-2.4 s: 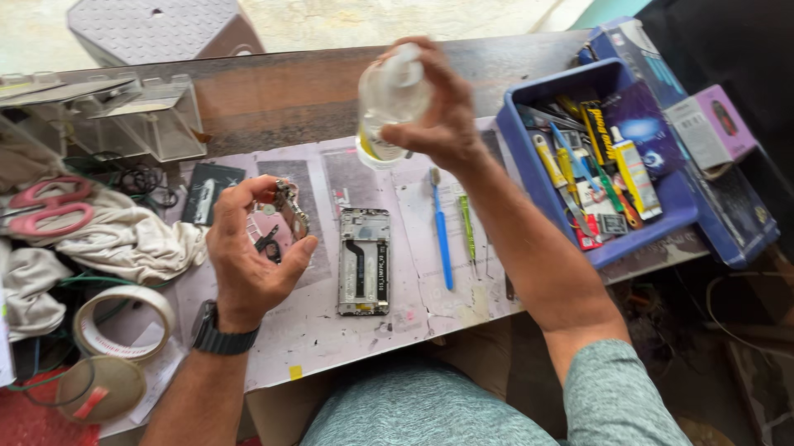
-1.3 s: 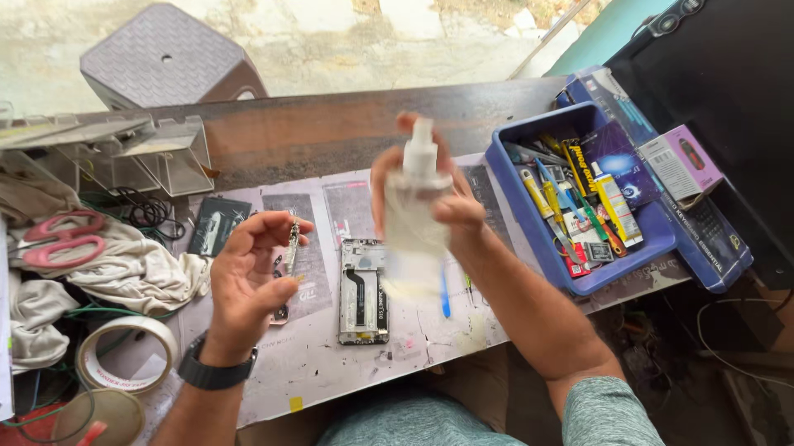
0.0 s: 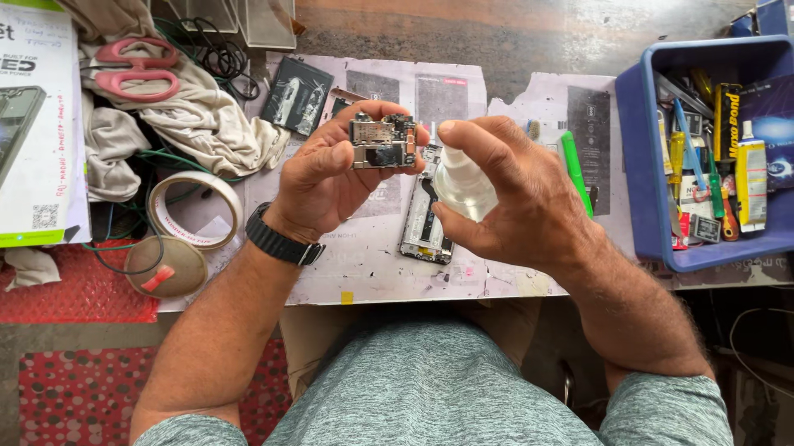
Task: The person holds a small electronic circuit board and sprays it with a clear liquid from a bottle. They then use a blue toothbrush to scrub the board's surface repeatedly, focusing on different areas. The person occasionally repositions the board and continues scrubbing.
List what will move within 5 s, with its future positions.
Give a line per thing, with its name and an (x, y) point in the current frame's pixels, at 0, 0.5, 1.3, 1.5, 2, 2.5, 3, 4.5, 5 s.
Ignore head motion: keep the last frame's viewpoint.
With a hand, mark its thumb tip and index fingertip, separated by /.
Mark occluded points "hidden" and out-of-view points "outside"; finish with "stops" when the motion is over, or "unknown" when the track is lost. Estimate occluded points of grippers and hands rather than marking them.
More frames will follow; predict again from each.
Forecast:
small phone circuit board: (382, 141) (383, 146) (392, 152) (393, 152) (394, 152) (398, 151) (405, 155) (401, 161) (430, 171)
clear spray bottle: (464, 181) (479, 185) (483, 192) (492, 189) (514, 186) (481, 194) (476, 162) hidden (504, 63)
blue toothbrush: (693, 232) (693, 232) (693, 232) (693, 232) (693, 232) (693, 232) (693, 232) (693, 232) (566, 207)
left hand: (343, 151)/(400, 111) (340, 154)/(400, 115) (361, 161)/(407, 125) (363, 161)/(407, 126) (403, 185)/(386, 114) (400, 174)/(392, 113) (415, 185)/(384, 93) (414, 189)/(384, 109) (404, 180)/(439, 126)
right hand: (439, 206)/(446, 128) (448, 204)/(467, 126) (441, 209)/(463, 126) (445, 204)/(478, 130) (462, 209)/(485, 127) (458, 213)/(451, 147) (451, 182)/(453, 111) unknown

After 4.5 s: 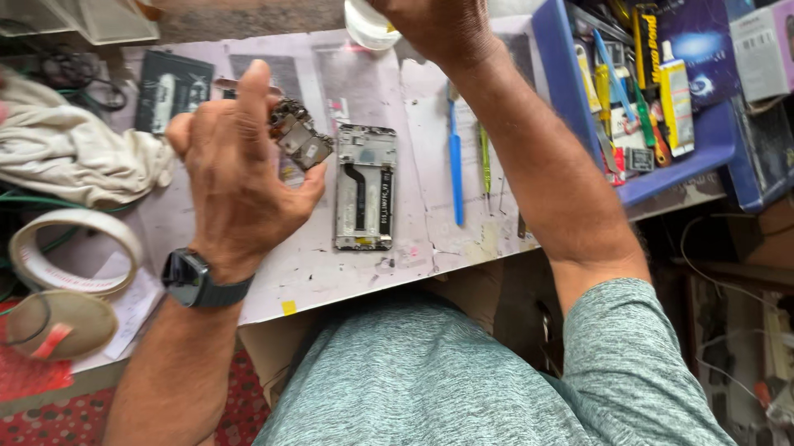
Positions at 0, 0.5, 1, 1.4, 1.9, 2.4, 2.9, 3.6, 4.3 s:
small phone circuit board: (299, 135) (328, 144) (299, 149) (305, 159) (314, 169) (320, 150) (319, 150) (324, 148) (326, 156)
blue toothbrush: (455, 155) (471, 160) (409, 171) (386, 177) (400, 178) (424, 162) (400, 155) (395, 149) (408, 154)
left hand: (329, 163)/(250, 77) (290, 164)/(332, 85) (262, 178)/(316, 95) (282, 193)/(323, 107) (282, 196)/(331, 119) (288, 162)/(334, 109) (240, 107)/(331, 113) (244, 93)/(355, 107) (236, 91)/(361, 112)

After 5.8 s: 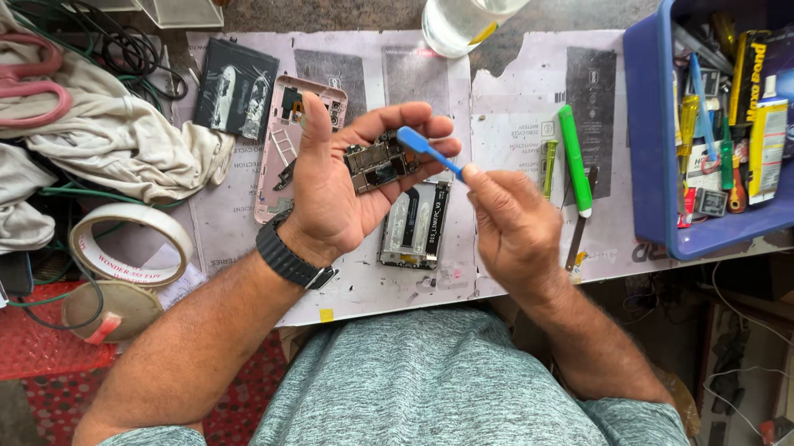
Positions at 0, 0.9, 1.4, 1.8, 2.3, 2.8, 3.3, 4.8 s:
blue toothbrush: (464, 176) (500, 173) (457, 194) (438, 190) (430, 200) (429, 212) (415, 219) (458, 182)
left hand: (290, 92)/(424, 110) (288, 91)/(422, 106) (295, 93)/(427, 112) (306, 103)/(433, 118) (308, 111)/(434, 120) (287, 103)/(423, 111) (274, 99)/(413, 105) (275, 91)/(419, 99)
right hand: (470, 193)/(467, 168) (492, 192)/(500, 165) (471, 203)/(468, 178) (446, 208)/(440, 183) (445, 209)/(438, 184) (439, 228)/(429, 205) (434, 229)/(424, 204) (466, 203)/(468, 175)

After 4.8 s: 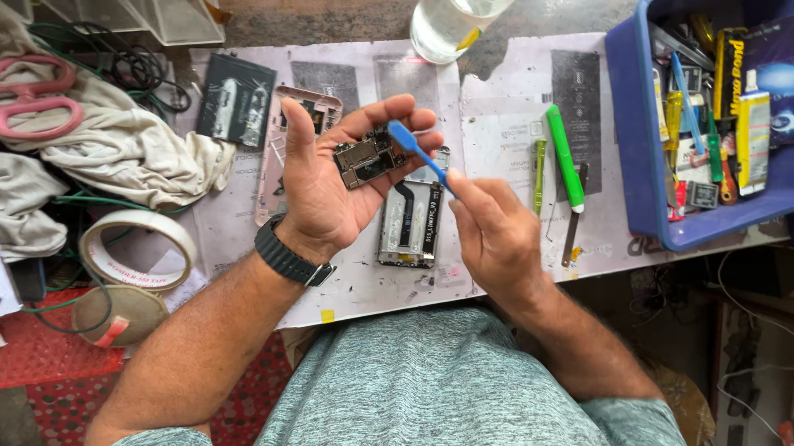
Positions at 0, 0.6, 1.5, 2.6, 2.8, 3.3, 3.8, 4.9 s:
blue toothbrush: (445, 180) (445, 187) (455, 189) (462, 175) (451, 176) (454, 176) (447, 180) (487, 181)
left hand: (266, 97)/(404, 102) (262, 94)/(398, 97) (255, 91)/(390, 92) (276, 96)/(403, 100) (287, 98)/(412, 109) (297, 100)/(417, 113) (300, 99)/(422, 120) (289, 91)/(423, 120)
right hand: (454, 200)/(453, 172) (454, 209)/(452, 181) (461, 213)/(455, 188) (462, 194)/(466, 171) (464, 195)/(466, 171) (459, 196)/(458, 173) (461, 195)/(461, 172) (484, 196)/(497, 173)

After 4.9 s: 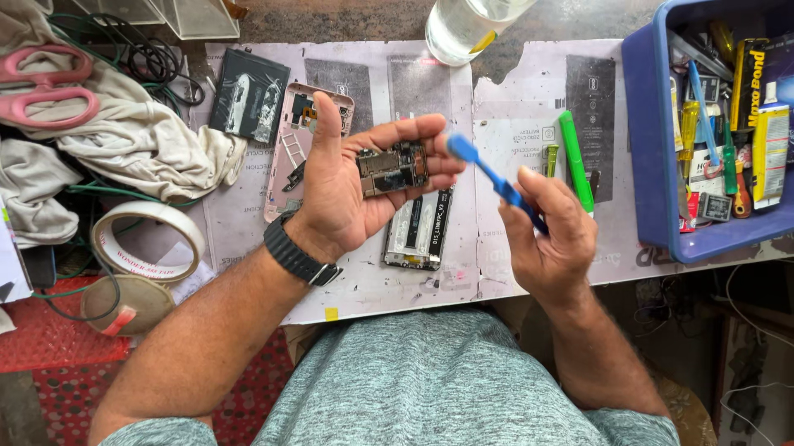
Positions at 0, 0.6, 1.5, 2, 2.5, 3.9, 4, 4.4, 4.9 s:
small phone circuit board: (392, 168) (400, 173) (394, 170) (397, 177) (400, 176) (411, 176) (409, 176) (409, 175) (409, 167)
blue toothbrush: (504, 188) (394, 248) (479, 176) (479, 177) (482, 181) (491, 190) (486, 187) (486, 186) (481, 193)
left hand: (309, 91)/(442, 124) (329, 93)/(453, 139) (329, 94)/(442, 135) (331, 94)/(448, 146) (334, 89)/(453, 144) (347, 84)/(458, 148) (350, 82)/(458, 149) (355, 88)/(461, 145) (347, 85)/(455, 133)
right hand: (500, 204)/(515, 181) (431, 254)/(420, 233) (481, 196)/(479, 170) (490, 194)/(483, 172) (490, 194)/(485, 177) (510, 208)/(499, 182) (508, 209)/(496, 184) (505, 208)/(493, 185) (505, 214)/(491, 190)

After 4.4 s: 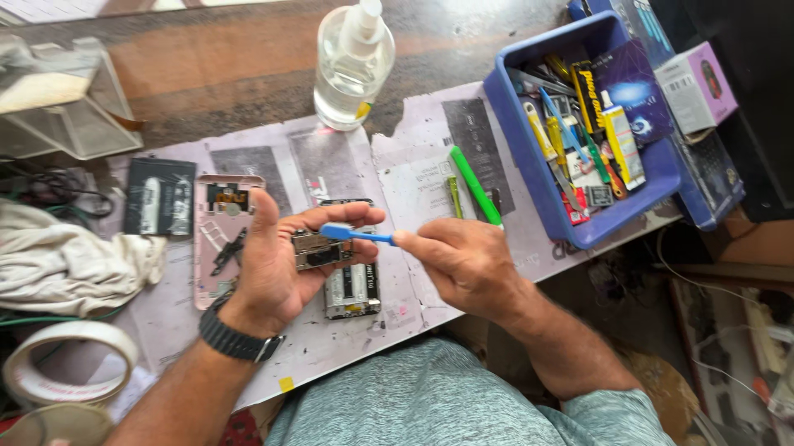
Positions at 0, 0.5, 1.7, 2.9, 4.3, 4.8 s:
small phone circuit board: (321, 247) (321, 240) (305, 233) (301, 233) (294, 227) (297, 235)
blue toothbrush: (392, 239) (388, 247) (372, 241) (370, 253) stops
left hand: (247, 189)/(367, 208) (240, 188)/(359, 199) (205, 191)/(337, 185) (210, 194)/(333, 183) (197, 194)/(326, 174) (206, 197)/(333, 178)
right hand: (417, 253)/(395, 238) (417, 259)/(393, 242) (395, 253)/(380, 234) (393, 258)/(378, 239) (387, 266)/(377, 245) (385, 265)/(373, 245)

